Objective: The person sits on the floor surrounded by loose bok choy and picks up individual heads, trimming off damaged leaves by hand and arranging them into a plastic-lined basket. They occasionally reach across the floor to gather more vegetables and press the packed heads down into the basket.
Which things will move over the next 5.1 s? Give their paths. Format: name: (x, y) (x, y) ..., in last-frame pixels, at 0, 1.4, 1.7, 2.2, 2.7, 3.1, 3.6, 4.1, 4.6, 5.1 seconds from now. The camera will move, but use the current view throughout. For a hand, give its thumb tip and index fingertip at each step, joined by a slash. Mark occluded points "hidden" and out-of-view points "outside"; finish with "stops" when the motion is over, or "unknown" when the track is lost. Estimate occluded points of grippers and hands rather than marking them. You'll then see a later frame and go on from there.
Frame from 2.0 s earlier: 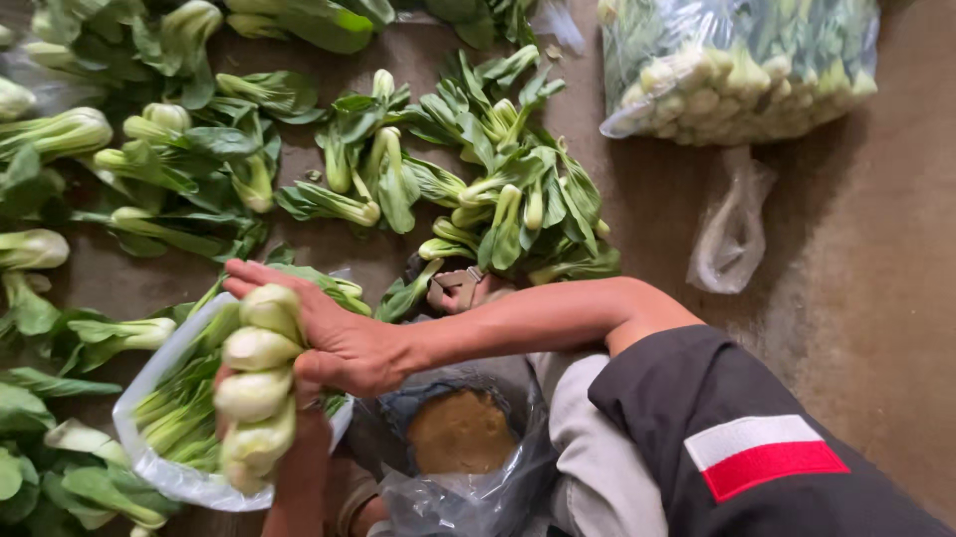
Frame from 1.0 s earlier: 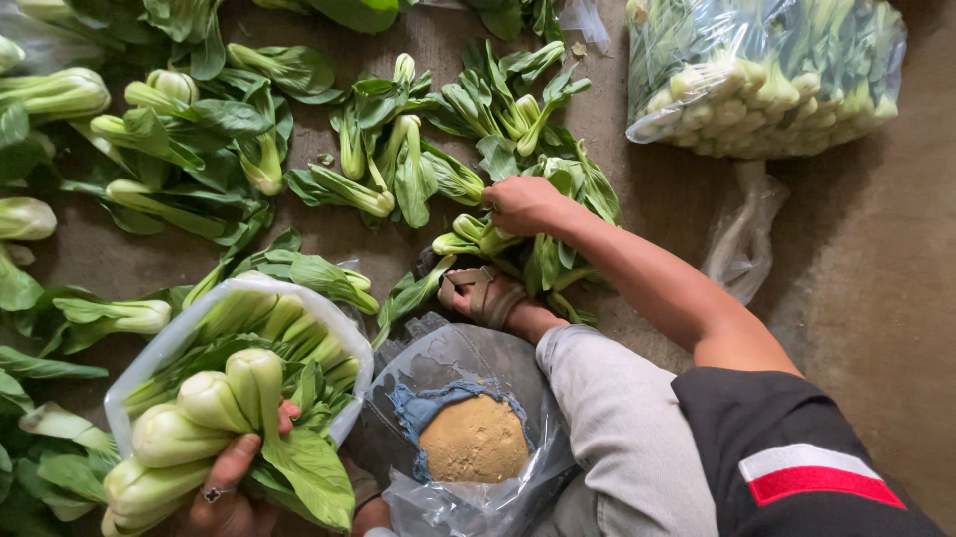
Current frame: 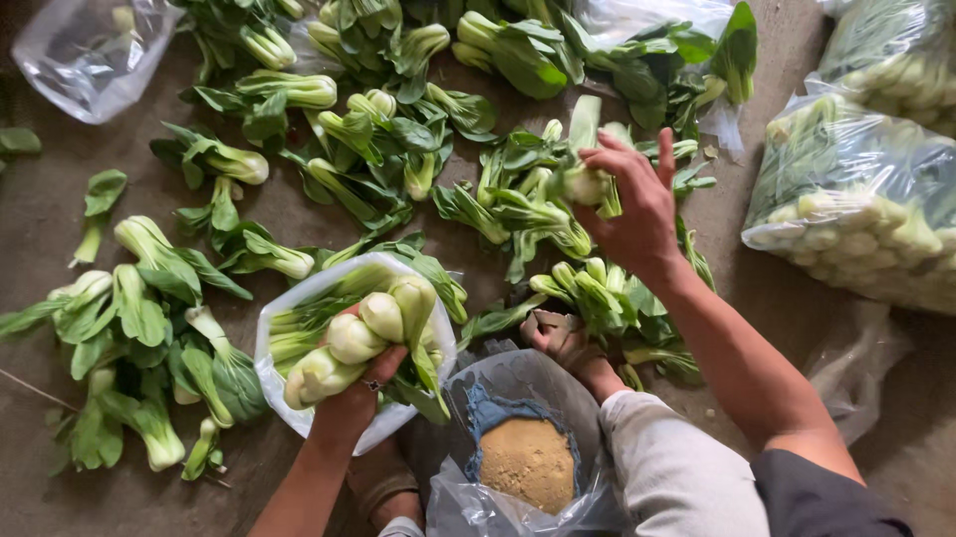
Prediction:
clear plastic bag of bok choy with rolled rim: (336, 336) (336, 336) (336, 336) (336, 336) (350, 356) (358, 345) stops
bunch of bok choy: (366, 340) (474, 332) (508, 351) (404, 354) (374, 326) (388, 323) (373, 330) (354, 324) stops
bok choy head: (586, 167) (533, 260) (519, 286) (324, 343) hidden hidden hidden hidden hidden hidden
left hand: (389, 338)/(382, 307) (506, 338)/(439, 274) (491, 312)/(484, 263) (436, 323)/(427, 262) (373, 313)/(388, 266) (386, 327)/(388, 276) (427, 390)/(444, 349) (441, 379)/(436, 350) (434, 367)/(439, 350) (412, 343)/(416, 316)
right hand: (575, 204)/(596, 165) (506, 276)/(468, 225) (571, 288)/(500, 233) (529, 246)/(474, 199) (430, 301)/(427, 284) (444, 304)/(439, 305) (451, 319)/(444, 319) (474, 349)/(457, 336) (470, 347)/(474, 351) (452, 283)/(456, 294)

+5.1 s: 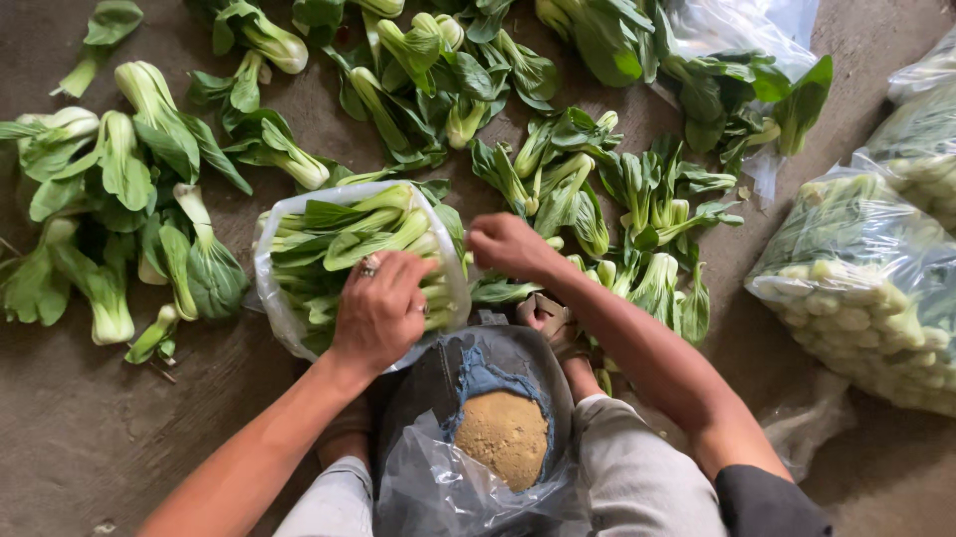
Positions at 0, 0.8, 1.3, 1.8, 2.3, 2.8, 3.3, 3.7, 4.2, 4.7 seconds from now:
clear plastic bag of bok choy with rolled rim: (358, 276) (364, 276) (361, 258) (365, 257) (355, 255) (350, 256) (350, 256) (352, 263) (345, 259) (341, 259)
left hand: (416, 287)/(429, 260) (393, 217)/(394, 193) (408, 200)/(411, 182) (293, 178)/(287, 159) (260, 246)/(246, 238) (258, 263)/(235, 237) (394, 264)/(361, 210) (362, 264)/(334, 210) (387, 246)/(354, 193) (377, 251)/(358, 197)
right hand: (467, 240)/(466, 253) (405, 180)/(404, 179) (419, 168)/(420, 162) (469, 193)/(472, 199) (461, 235)/(469, 247) (487, 208)/(498, 221) (692, 253)/(680, 258) (469, 220)/(468, 216) (373, 235)/(387, 217) (369, 232)/(380, 221)

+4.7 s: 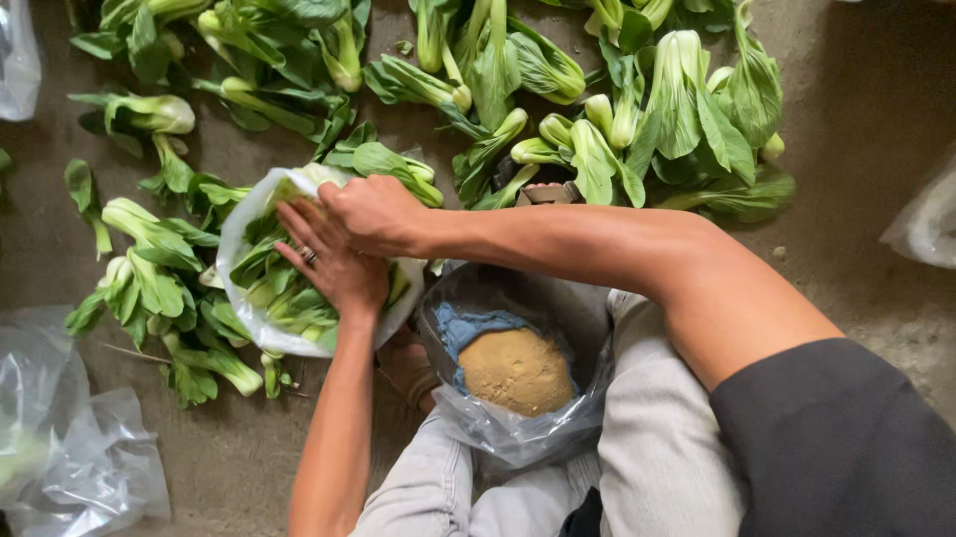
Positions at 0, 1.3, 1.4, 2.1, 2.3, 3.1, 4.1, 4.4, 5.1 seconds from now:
large bok choy head: (687, 101) (687, 101) (687, 101) (689, 65) (632, 90) (353, 283) (390, 294) (405, 295) (354, 308)
bok choy head: (490, 63) (490, 63) (490, 63) (490, 63) (490, 63) (486, 24) (437, 269) (460, 281) (394, 246)
left hand: (363, 226)/(306, 194) (317, 242)/(278, 213) (312, 243)/(279, 214) (393, 271)/(395, 242) (381, 287)/(383, 261) (336, 280)/(336, 231) (459, 292)/(393, 248) (464, 317)/(435, 264) (422, 290)/(357, 264)

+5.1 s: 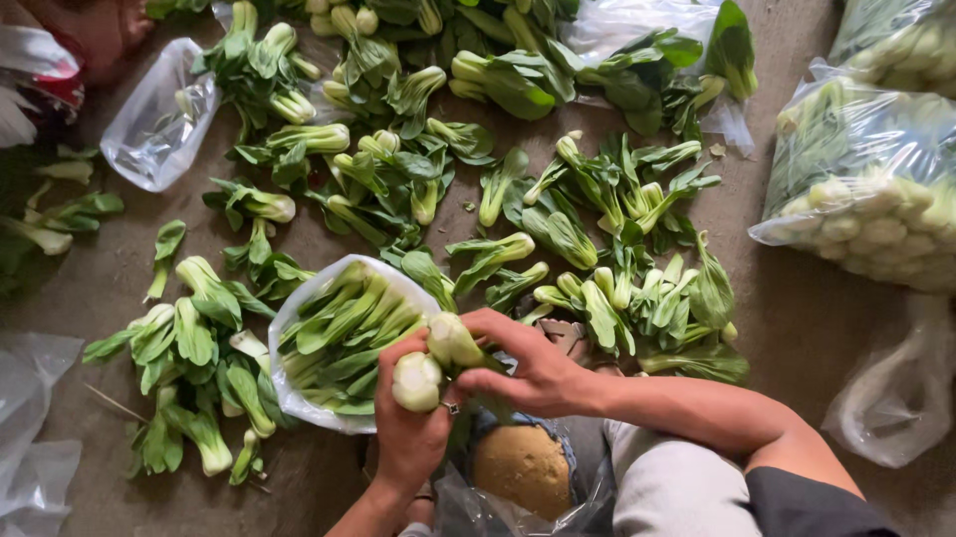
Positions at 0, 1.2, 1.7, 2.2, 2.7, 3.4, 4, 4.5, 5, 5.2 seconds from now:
large bok choy head: (417, 382) (417, 367) (412, 375) (360, 369) (296, 407) (356, 419) (386, 402) (385, 395) (407, 381) (401, 395)
bok choy head: (454, 343) (476, 372) (460, 378) (384, 389) (310, 433) (393, 455) (422, 440) (422, 428) (440, 418) (431, 433)
small bok choy head: (500, 186) (500, 186) (500, 186) (500, 186) (500, 186) (500, 186) (479, 204) (403, 334) (396, 336) (383, 354)
left hand: (469, 382)/(428, 348) (474, 422)/(416, 331) (498, 395)/(393, 336) (419, 383)/(385, 341) (360, 413)/(323, 392) (431, 438)/(393, 395) (440, 449)/(393, 363) (439, 420)/(366, 370) (462, 429)/(380, 346) (445, 455)/(364, 341)
right hand: (470, 383)/(451, 333) (490, 390)/(463, 354) (466, 400)/(448, 355) (416, 415)/(408, 361) (560, 272)/(593, 228) (548, 246)/(551, 230) (473, 216)/(459, 195) (404, 355)/(381, 309) (432, 360)/(399, 315) (424, 378)/(386, 332)

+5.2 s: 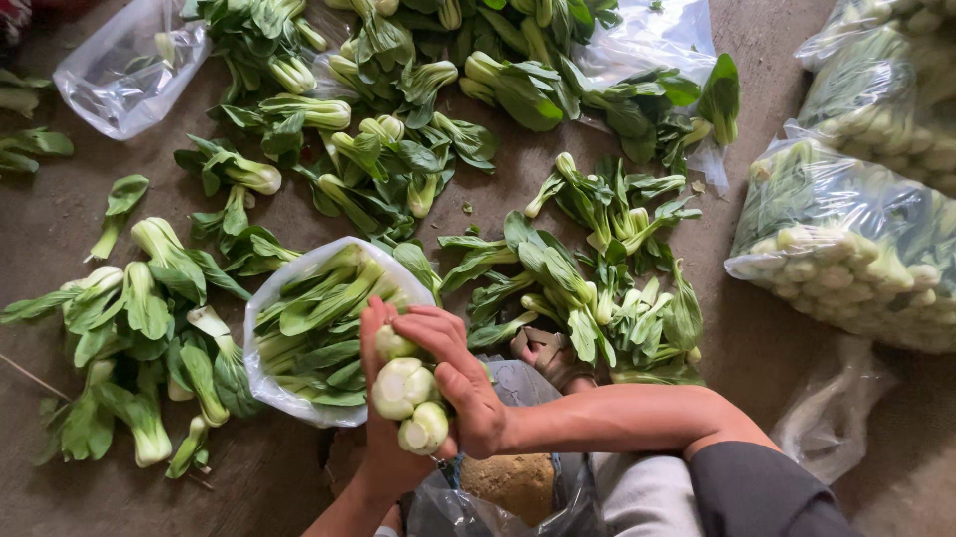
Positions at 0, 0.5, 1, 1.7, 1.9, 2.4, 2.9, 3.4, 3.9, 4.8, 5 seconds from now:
large bok choy head: (403, 388) (271, 414) (303, 409) (378, 368) (370, 382) (375, 394) (412, 377) (422, 373) (531, 351) (222, 435) (235, 429)
bok choy head: (424, 430) (293, 446) (321, 441) (403, 402) (393, 421) (399, 431) (436, 409) (455, 400) (560, 368) (279, 442) (217, 459)
small bok choy head: (394, 343) (274, 371) (307, 368) (377, 323) (368, 336) (373, 348) (403, 340) (402, 337) (501, 317) hidden hidden
bok choy head: (481, 258) (492, 270) (503, 282) (448, 293) (432, 360) (454, 272) (414, 306) (406, 306) (479, 290) (288, 354) (248, 368)
left hand: (452, 452)/(368, 329) (341, 429)/(280, 357) (365, 436)/(308, 351) (433, 396)/(381, 315) (431, 403)/(373, 320) (430, 415)/(372, 322) (462, 404)/(382, 313) (496, 400)/(369, 312) (564, 355)/(435, 302) (215, 443)/(210, 381) (260, 444)/(251, 381)
right hand: (441, 371)/(400, 321) (444, 246)/(445, 231) (484, 265)/(492, 261) (486, 318)/(451, 263) (456, 374)/(411, 316) (456, 298)/(442, 258) (439, 328)/(418, 289) (460, 358)/(399, 292) (535, 279)/(491, 227) (591, 223)/(584, 216) (579, 279)/(574, 276)

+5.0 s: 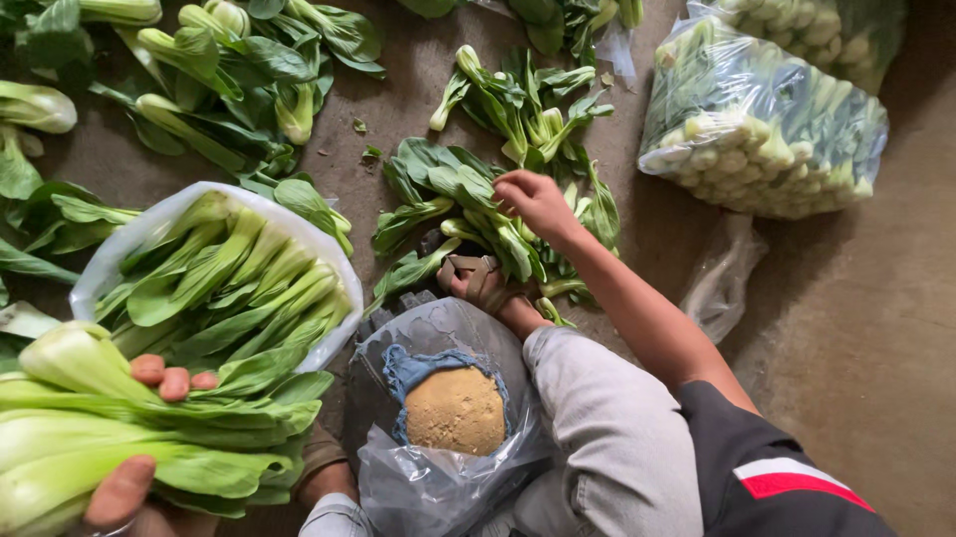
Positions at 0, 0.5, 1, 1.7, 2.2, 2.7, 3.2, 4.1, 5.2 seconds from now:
clear plastic bag of bok choy with rolled rim: (220, 283) (220, 283) (220, 283) (220, 283) (220, 283) (220, 283) (220, 283) (220, 283) (249, 278)
large bok choy head: (105, 447) (160, 421) (187, 409) (184, 377) (249, 356) (271, 379) (276, 363) (275, 312) (206, 323)
bok choy head: (90, 489) (183, 459) (218, 445) (222, 413) (299, 383) (320, 403) (325, 383) (323, 345) (248, 333)
small bok choy head: hidden (146, 375) (176, 359) (171, 328) (217, 313) (238, 331) (236, 323) (234, 280) hidden
bok choy head: (97, 370) (188, 353) (215, 343) (218, 311) (239, 282) (260, 290) (247, 281) (243, 252) hidden
leafy bok choy head: (456, 182) (469, 170) (454, 103) (442, 135) (313, 256) (283, 222) (258, 254) (218, 262) hidden
left hand: (149, 455)/(111, 383) (241, 440)/(178, 347) (269, 433)/(190, 331) (273, 415)/(242, 321) (341, 368)/(207, 288) (354, 360)/(217, 287) (366, 367)/(225, 288) (379, 370)/(267, 268) (91, 253)/(93, 244)
right hand: (498, 190)/(492, 187) (496, 206)/(507, 175) (474, 136)/(483, 123) (464, 128)/(435, 94) (310, 236)/(298, 202) (298, 240)/(258, 184) (284, 277)/(242, 220) (341, 395)/(289, 216) (276, 301)/(111, 276)

